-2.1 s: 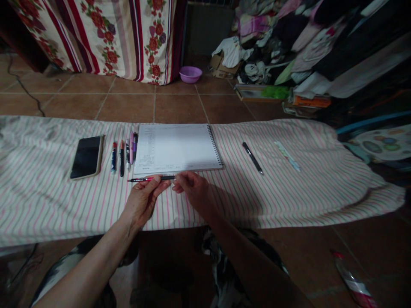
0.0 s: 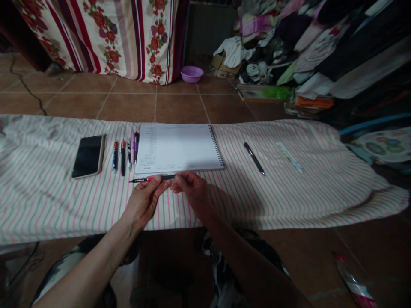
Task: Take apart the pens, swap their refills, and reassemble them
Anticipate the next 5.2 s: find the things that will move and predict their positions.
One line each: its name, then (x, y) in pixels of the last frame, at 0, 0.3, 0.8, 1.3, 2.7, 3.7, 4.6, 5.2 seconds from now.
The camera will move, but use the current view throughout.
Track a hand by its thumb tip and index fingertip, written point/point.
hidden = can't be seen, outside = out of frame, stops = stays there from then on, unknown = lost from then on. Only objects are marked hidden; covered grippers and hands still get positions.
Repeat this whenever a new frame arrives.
red pen with black grip: (156, 178) (155, 179) (156, 179) (155, 179) (155, 179) (155, 179) (158, 175) (165, 174)
left hand: (159, 178)/(160, 176) (160, 179)/(162, 177) (160, 178)/(162, 178) (159, 179)/(162, 177) (162, 178)/(162, 178) (164, 177)/(163, 177) (165, 179)/(168, 176) (143, 173)/(164, 171)
right hand: (176, 176)/(175, 178) (176, 175)/(175, 179) (176, 175)/(175, 179) (176, 177)/(175, 176) (177, 175)/(177, 180) (178, 175)/(178, 183) (178, 175)/(177, 174) (186, 172)/(184, 169)

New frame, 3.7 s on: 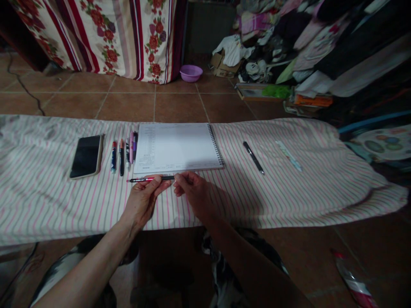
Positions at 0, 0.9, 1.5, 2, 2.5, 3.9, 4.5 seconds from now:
red pen with black grip: (154, 179) (157, 175) (164, 174) (167, 176) (167, 180) (215, 167) (221, 167)
left hand: (162, 177)/(161, 177) (164, 179)/(167, 175) (142, 173)/(163, 171) (151, 175)/(161, 175) (146, 185)/(164, 180) (179, 187)/(187, 180) (179, 188)/(188, 182)
right hand: (176, 174)/(177, 182) (177, 175)/(176, 174) (185, 172)/(183, 169) (182, 173)/(181, 169) (179, 178)/(179, 169) (197, 167)/(196, 171) (202, 164)/(200, 169)

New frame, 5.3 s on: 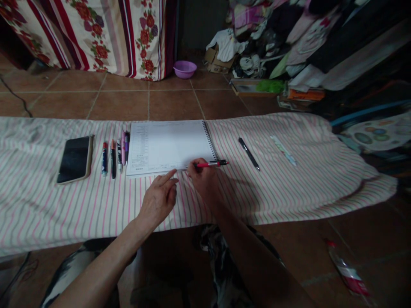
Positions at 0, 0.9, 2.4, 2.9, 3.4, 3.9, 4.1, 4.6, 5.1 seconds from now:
red pen with black grip: (208, 164) (210, 164) (213, 164) (215, 163) (210, 166) (197, 166) (196, 167) (212, 162) (258, 152)
right hand: (191, 164)/(190, 167) (192, 164)/(191, 167) (196, 164)/(194, 168) (197, 164)/(196, 167) (192, 163)/(190, 167) (182, 166)/(180, 168) (181, 167)/(180, 170) (193, 161)/(191, 169) (228, 152)/(223, 161)

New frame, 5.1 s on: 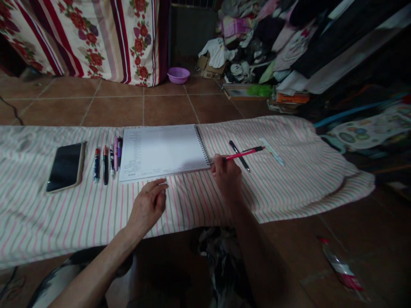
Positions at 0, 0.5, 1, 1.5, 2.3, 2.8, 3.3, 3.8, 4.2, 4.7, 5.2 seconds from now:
red pen with black grip: (239, 155) (259, 155) (242, 151) (239, 156) (245, 154) (241, 155) (234, 154) stops
left hand: (162, 192)/(169, 187) (162, 193)/(169, 188) (163, 193)/(169, 188) (163, 193)/(169, 188) (162, 194)/(169, 188) (163, 194)/(169, 188) (162, 194)/(169, 187) (154, 191)/(163, 185) (121, 182)/(126, 175) (98, 179)/(97, 171) (95, 180)/(91, 175)
right hand: (217, 155)/(214, 164) (242, 162)/(246, 162) (241, 162)/(242, 163) (241, 165)/(243, 163) (252, 166)/(252, 162) (250, 164)/(250, 161) (229, 157)/(228, 153) (176, 169)/(173, 169) (152, 188)/(152, 194) (149, 192)/(150, 198) (148, 191)/(148, 197)

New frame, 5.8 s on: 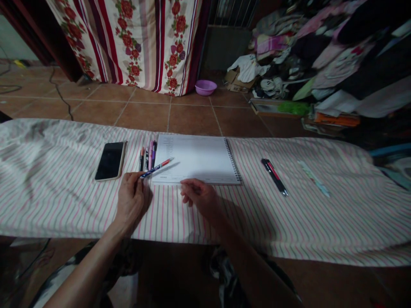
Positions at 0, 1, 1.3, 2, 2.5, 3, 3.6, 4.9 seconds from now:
blue pen with orange end: (156, 168) (177, 194) (179, 196) (179, 198) (178, 196) (178, 195) (173, 188) (166, 194)
left hand: (140, 179)/(146, 175) (174, 200)/(177, 191) (176, 203)/(179, 193) (177, 202)/(179, 195) (176, 202)/(179, 194) (175, 202)/(178, 192) (166, 187)/(167, 183) (181, 195)/(181, 193)
right hand: (182, 187)/(181, 185) (196, 190)/(193, 194) (196, 190)/(195, 195) (196, 192)/(196, 197) (196, 191)/(195, 197) (196, 191)/(194, 198) (193, 190)/(193, 195) (189, 194)/(188, 206)

